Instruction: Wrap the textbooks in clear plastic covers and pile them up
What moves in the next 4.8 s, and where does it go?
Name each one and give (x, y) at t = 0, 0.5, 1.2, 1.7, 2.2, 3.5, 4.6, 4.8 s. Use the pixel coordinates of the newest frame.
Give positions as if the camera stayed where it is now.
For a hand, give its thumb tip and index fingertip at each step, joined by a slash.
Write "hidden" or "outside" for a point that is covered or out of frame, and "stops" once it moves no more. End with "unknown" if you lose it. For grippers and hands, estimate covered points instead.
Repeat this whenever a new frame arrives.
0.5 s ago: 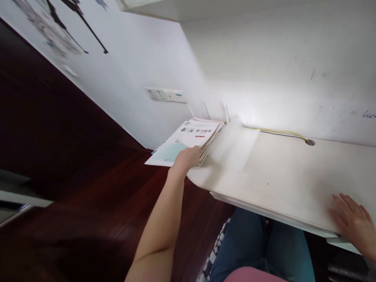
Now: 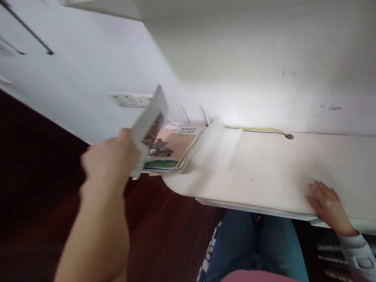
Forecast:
white and teal calligraphy textbook: (149, 129) (248, 127) (270, 165) (268, 167) (260, 170) (256, 165) (257, 166) (255, 163)
left hand: (131, 147)/(130, 143) (228, 144)/(227, 132) (246, 169)/(248, 163) (236, 170)/(239, 160) (234, 166)/(236, 161) (231, 166)/(233, 158) (251, 180)/(249, 164) (266, 176)/(258, 157)
right hand: (311, 197)/(310, 185) (311, 193)/(310, 181) (312, 194)/(313, 184) (305, 187)/(302, 178) (275, 187)/(276, 171) (258, 192)/(258, 189) (263, 175)/(266, 190) (267, 177)/(263, 179)

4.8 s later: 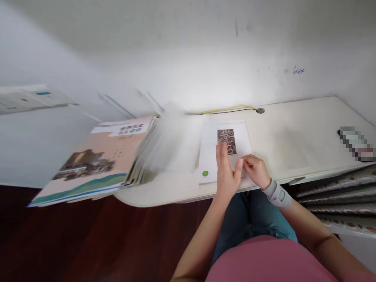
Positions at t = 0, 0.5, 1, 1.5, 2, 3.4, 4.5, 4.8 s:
white and teal calligraphy textbook: (226, 150) (228, 151) (229, 148) (240, 149) (242, 151) stops
left hand: (238, 162)/(226, 143) (187, 173)/(175, 160) (224, 164)/(204, 150) (277, 167)/(273, 152) (279, 164)/(275, 155) (269, 135)/(268, 128) (270, 131)/(269, 123) (271, 132)/(269, 123)
right hand: (242, 161)/(238, 164) (219, 184)/(218, 173) (232, 165)/(234, 172) (283, 169)/(283, 162) (284, 170)/(286, 157) (284, 171)/(283, 158) (278, 170)/(278, 157) (279, 170)/(277, 157)

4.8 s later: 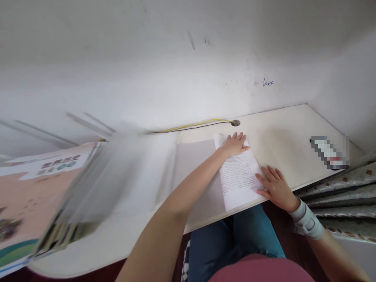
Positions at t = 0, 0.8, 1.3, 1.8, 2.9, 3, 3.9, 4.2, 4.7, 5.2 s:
white and teal calligraphy textbook: (220, 174) (220, 174) (219, 175) (221, 174) (226, 173) (226, 175) (229, 173) (231, 172) stops
left hand: (248, 147)/(246, 136) (244, 182)/(238, 167) (244, 177)/(238, 164) (255, 177)/(246, 159) (266, 191)/(258, 166) (267, 191)/(258, 166) (260, 179)/(253, 156) (262, 177)/(255, 156) (257, 177)/(253, 157) (190, 183)/(182, 173)
right hand: (258, 191)/(256, 176) (268, 178)/(268, 164) (272, 174)/(273, 162) (275, 173)/(275, 161) (275, 167)/(274, 155) (273, 170)/(272, 156) (271, 174)/(273, 155) (272, 173)/(274, 154) (273, 172)/(275, 154) (254, 180)/(253, 168)

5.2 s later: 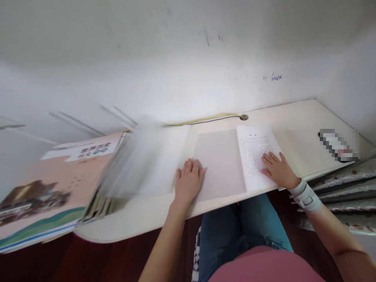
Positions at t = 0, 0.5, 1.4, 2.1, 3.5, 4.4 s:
white and teal calligraphy textbook: (241, 161) (241, 160) (243, 158) (244, 158) (246, 159) (249, 158)
left hand: (203, 170)/(195, 161) (179, 173)/(180, 167) (208, 173)/(197, 160) (209, 172)/(199, 160) (273, 147)/(275, 142) (229, 162)/(225, 153)
right hand: (262, 169)/(261, 158) (258, 171)/(264, 158) (254, 165)/(257, 151) (253, 178)/(256, 163) (277, 135)/(274, 127) (263, 169)/(260, 164)

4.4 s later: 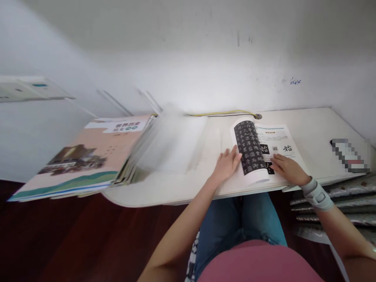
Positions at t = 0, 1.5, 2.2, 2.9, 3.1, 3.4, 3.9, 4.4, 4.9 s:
white and teal calligraphy textbook: (258, 154) (279, 154) (280, 154) (272, 153) (270, 153) (266, 154) (267, 155) (266, 157) (262, 156)
clear plastic book cover: (253, 155) (253, 155) (253, 155) (242, 153) (239, 152) (239, 153) (238, 153) stops
left hand: (240, 154)/(236, 146) (272, 173)/(265, 155) (277, 162)/(273, 166) (238, 159)/(234, 148) (230, 162)/(225, 150) (231, 161)/(224, 148) (232, 164)/(226, 153) (231, 162)/(224, 151) (232, 165)/(226, 154)
right hand: (271, 166)/(268, 161) (297, 153)/(296, 153) (277, 156)/(275, 140) (253, 164)/(251, 152) (249, 165)/(247, 154) (240, 166)/(240, 154) (245, 132)/(248, 119) (242, 133)/(245, 126) (251, 157)/(250, 142)

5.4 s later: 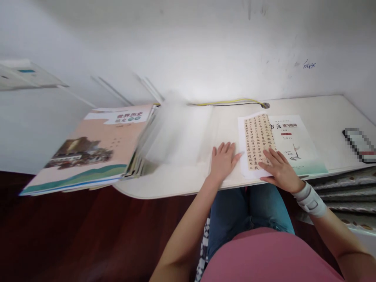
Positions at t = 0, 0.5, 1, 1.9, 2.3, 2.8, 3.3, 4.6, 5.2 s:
clear plastic book cover: (246, 146) (245, 146) (245, 146) (246, 148) (246, 147) (246, 147) hidden (252, 147) (254, 148)
right hand: (261, 177)/(258, 163) (260, 176)/(258, 165) (251, 192)/(244, 173) (253, 196)/(238, 177) (271, 165)/(273, 146) (263, 168)/(259, 156) (274, 158)/(273, 146) (248, 192)/(245, 169) (278, 154)/(280, 139)

